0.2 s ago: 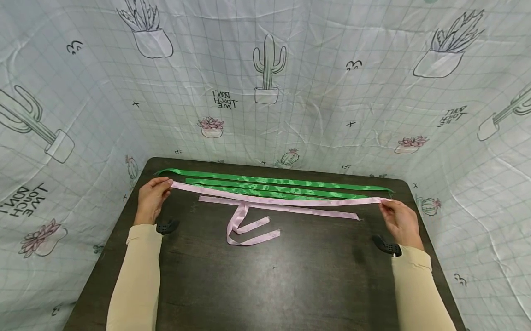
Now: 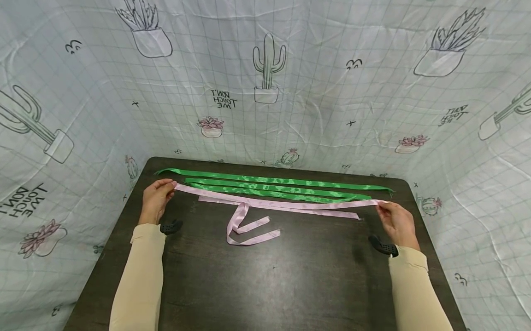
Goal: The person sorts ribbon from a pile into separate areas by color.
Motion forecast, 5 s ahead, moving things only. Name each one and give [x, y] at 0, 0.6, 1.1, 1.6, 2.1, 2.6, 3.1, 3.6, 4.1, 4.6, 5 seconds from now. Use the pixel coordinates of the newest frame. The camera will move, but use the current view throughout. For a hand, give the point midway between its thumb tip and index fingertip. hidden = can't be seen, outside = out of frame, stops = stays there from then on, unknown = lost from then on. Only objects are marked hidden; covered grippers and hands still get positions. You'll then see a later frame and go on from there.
long pink satin ribbon: [276, 204] [276, 212] [277, 219] [278, 212] stops
left hand: [184, 182] [183, 196] [185, 197] [186, 194] [185, 194] [184, 195] [177, 194] [186, 192] [215, 208] [238, 222] [241, 228]
right hand: [389, 200] [391, 218] [387, 219] [391, 219] [394, 222] [398, 225] [407, 226] [411, 224] [384, 219] [360, 218] [346, 219]

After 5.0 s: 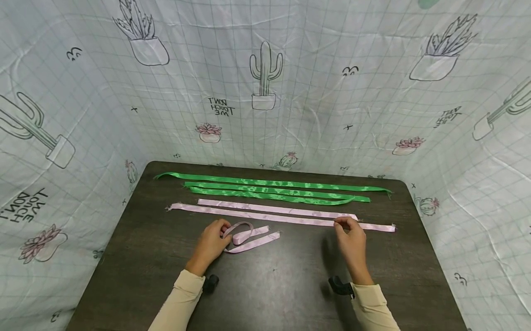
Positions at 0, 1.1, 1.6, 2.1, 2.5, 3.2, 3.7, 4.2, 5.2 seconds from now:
shorter pink satin ribbon: [230, 229] [244, 217] [251, 221] [257, 223] [264, 224] [270, 228] [272, 227] stops
left hand: [240, 231] [250, 217] [259, 217] [264, 218] [266, 221] [254, 229] [240, 227] [226, 224] [210, 217]
right hand: [344, 221] [320, 217] [283, 224] [267, 230] [281, 227] [304, 227] [327, 227] [344, 228] [363, 228]

